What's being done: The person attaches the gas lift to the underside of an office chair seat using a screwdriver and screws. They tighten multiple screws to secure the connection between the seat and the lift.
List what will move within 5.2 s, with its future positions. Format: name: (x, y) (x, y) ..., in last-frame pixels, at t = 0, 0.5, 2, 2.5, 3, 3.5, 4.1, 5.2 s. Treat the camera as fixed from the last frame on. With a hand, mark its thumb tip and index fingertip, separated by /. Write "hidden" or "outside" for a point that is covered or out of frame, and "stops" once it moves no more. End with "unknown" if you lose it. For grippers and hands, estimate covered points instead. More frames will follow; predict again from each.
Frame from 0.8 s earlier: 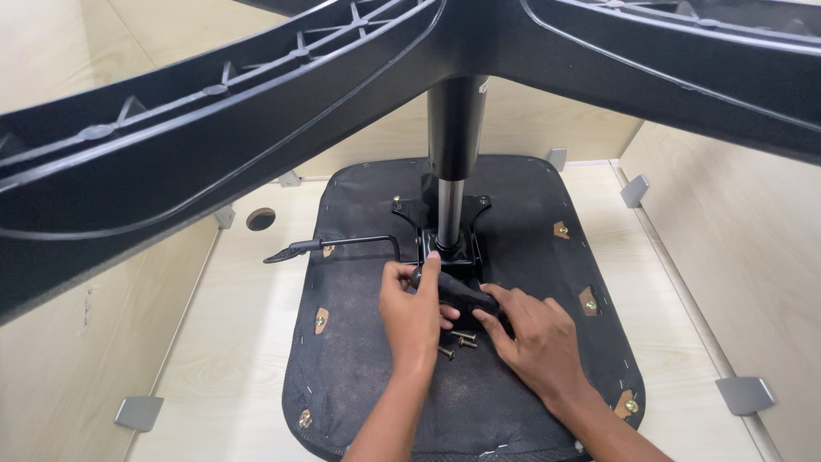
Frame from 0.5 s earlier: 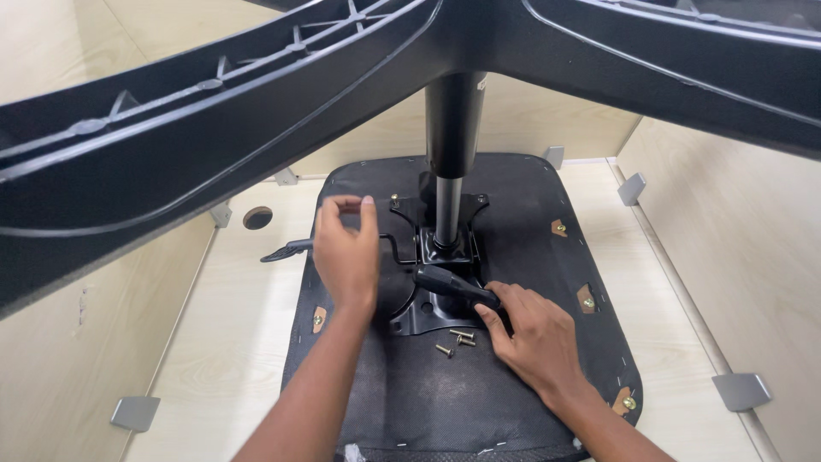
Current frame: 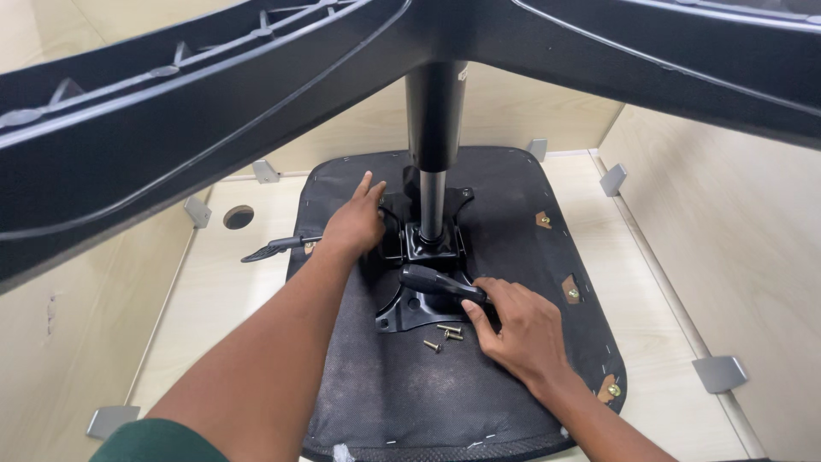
left hand: (376, 216)/(381, 183) (376, 211)/(379, 178) (367, 189)/(359, 190) (364, 187)/(370, 189) (363, 190)/(362, 196) (374, 188)/(371, 182) (372, 188)/(365, 197) (376, 188)/(371, 183)

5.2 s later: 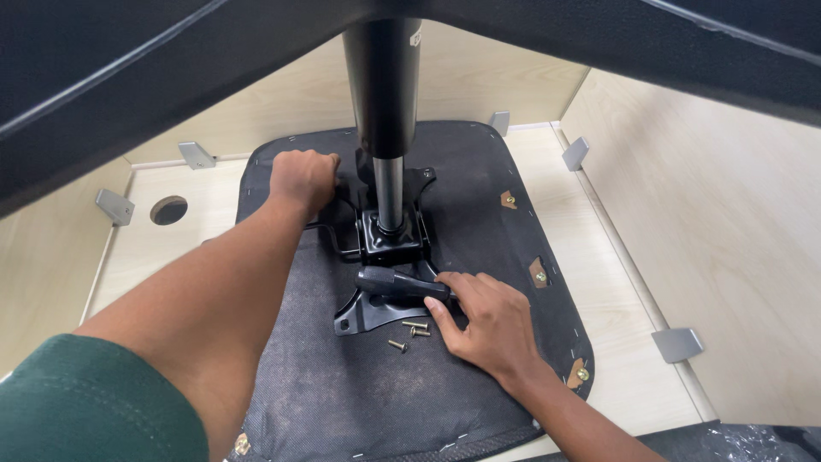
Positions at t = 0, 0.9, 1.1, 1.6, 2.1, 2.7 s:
left hand: (335, 176)/(329, 171) (326, 171)/(331, 175) (323, 172)/(330, 173) (322, 173)/(322, 184) (340, 182)/(326, 178) (335, 177)/(319, 188)

